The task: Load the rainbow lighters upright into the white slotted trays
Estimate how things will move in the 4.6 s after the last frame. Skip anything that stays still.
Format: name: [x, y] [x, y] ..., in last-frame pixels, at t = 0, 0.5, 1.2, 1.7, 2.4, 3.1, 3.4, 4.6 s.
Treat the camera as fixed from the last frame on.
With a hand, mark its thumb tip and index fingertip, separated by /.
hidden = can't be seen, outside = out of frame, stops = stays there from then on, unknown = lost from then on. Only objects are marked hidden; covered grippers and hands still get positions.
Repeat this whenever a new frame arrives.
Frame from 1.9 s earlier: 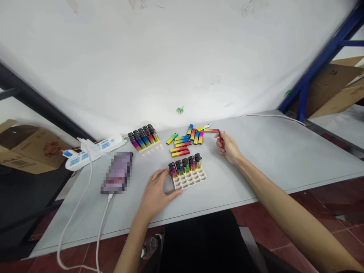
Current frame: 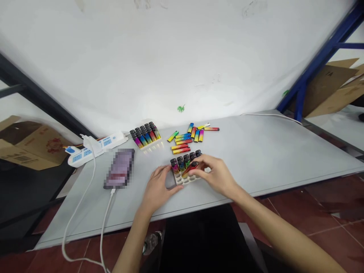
red and yellow lighter: [190, 168] [178, 170] stops
red and yellow lighter: [212, 129] [212, 129] [212, 129] [215, 128] [221, 132] [223, 133] [222, 133] [182, 168]
right hand: [190, 170]/[192, 165] [179, 173]/[181, 170] [218, 133]/[219, 126] [218, 129]/[220, 130] [219, 124]/[219, 128] [224, 124]/[223, 137] [221, 126]/[223, 137] [185, 171]/[183, 165]

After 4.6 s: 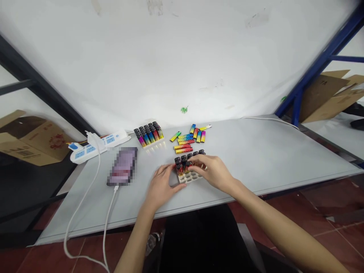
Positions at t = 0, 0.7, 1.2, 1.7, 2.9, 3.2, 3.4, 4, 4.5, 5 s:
silver and yellow lighter: [205, 127] [205, 127] [201, 129] [212, 135] [228, 133] [228, 135] [228, 135] [225, 137] [223, 138] [204, 152]
purple and yellow lighter: [203, 136] [203, 136] [203, 136] [209, 143] [222, 148] stops
blue and yellow lighter: [199, 136] [199, 136] [199, 136] [205, 145] [209, 147] stops
red and yellow lighter: [196, 133] [196, 133] [196, 133] [203, 142] [205, 144] stops
blue and yellow lighter: [192, 129] [192, 129] [192, 129] [202, 135] stops
right hand: [189, 169]/[187, 163] [188, 170]/[189, 167] [196, 127]/[195, 122] [203, 138]/[202, 133] [229, 127]/[226, 129] [233, 124]/[229, 138] [230, 125]/[229, 138] [226, 128]/[226, 140] [227, 127]/[222, 142] [205, 154]/[207, 152]

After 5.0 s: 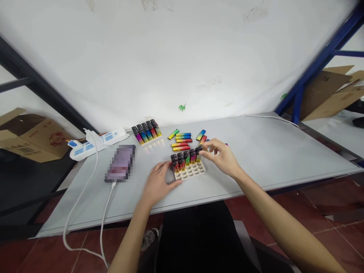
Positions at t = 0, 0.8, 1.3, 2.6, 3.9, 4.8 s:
silver and yellow lighter: [200, 149] [189, 162] stops
purple and yellow lighter: [218, 146] [218, 146] [219, 145] [219, 138] [219, 138] [195, 161]
right hand: [200, 152]/[203, 150] [189, 163]/[193, 160] [217, 143]/[218, 142] [220, 128]/[219, 141] [222, 131]/[215, 141] [194, 164]/[195, 160]

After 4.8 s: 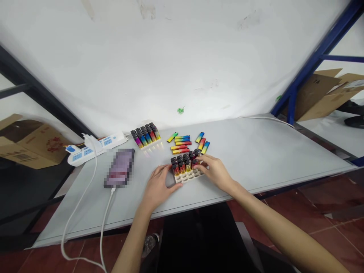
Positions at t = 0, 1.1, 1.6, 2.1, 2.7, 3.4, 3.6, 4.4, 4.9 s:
blue and yellow lighter: [205, 148] [212, 146] [218, 143] [220, 145] [219, 145] [209, 147] [206, 154] [201, 160] [200, 161]
right hand: [194, 166]/[194, 163] [213, 149]/[211, 144] [219, 133]/[213, 142] [219, 138]/[219, 147] [218, 139]/[219, 147] [211, 141]/[207, 146] [206, 151]/[205, 152] [200, 166]/[205, 159] [202, 150]/[203, 150]

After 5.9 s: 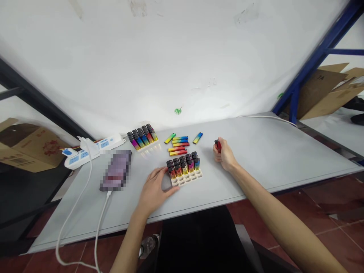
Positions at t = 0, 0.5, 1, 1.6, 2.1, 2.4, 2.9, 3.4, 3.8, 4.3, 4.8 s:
red and yellow lighter: [218, 146] [213, 149] [219, 147] [218, 147] [210, 154] [187, 173] [175, 177] stops
blue and yellow lighter: [197, 138] [197, 138] [197, 138] [197, 138] [197, 138] [197, 138] [197, 138] [196, 139] [204, 145] [210, 140] [216, 139]
right hand: [218, 137]/[219, 151] [209, 142]/[211, 146] [217, 139]/[219, 151] [217, 140]/[219, 151] [209, 150]/[208, 153] [188, 176]/[188, 168] [176, 179]/[176, 174] [198, 137]/[197, 138] [203, 147]/[204, 144] [211, 133]/[207, 140] [216, 132]/[216, 143]

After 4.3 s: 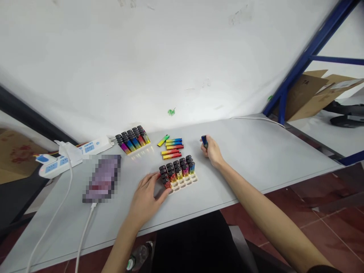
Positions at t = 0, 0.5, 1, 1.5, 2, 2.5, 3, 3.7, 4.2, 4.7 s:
blue and yellow lighter: [205, 142] [210, 142] [210, 142] [206, 144] [205, 150] [178, 177] stops
red and yellow lighter: [170, 152] [170, 152] [170, 152] [170, 152] [170, 152] [170, 152] [170, 152] [200, 143] [207, 138] [206, 138]
left hand: [167, 188]/[160, 175] [167, 188]/[160, 175] [167, 188]/[160, 175] [167, 187]/[160, 175] [168, 187]/[161, 174] [168, 188]/[162, 174] [168, 189]/[163, 174] [172, 195]/[162, 173] [169, 163]/[170, 150] [168, 153]/[170, 151]
right hand: [206, 135]/[203, 143] [211, 135]/[211, 145] [211, 136]/[211, 146] [208, 134]/[201, 143] [209, 149]/[208, 148] [176, 183]/[174, 176] [190, 144]/[189, 147] [200, 134]/[200, 139] [208, 130]/[206, 143] [207, 129]/[206, 143]

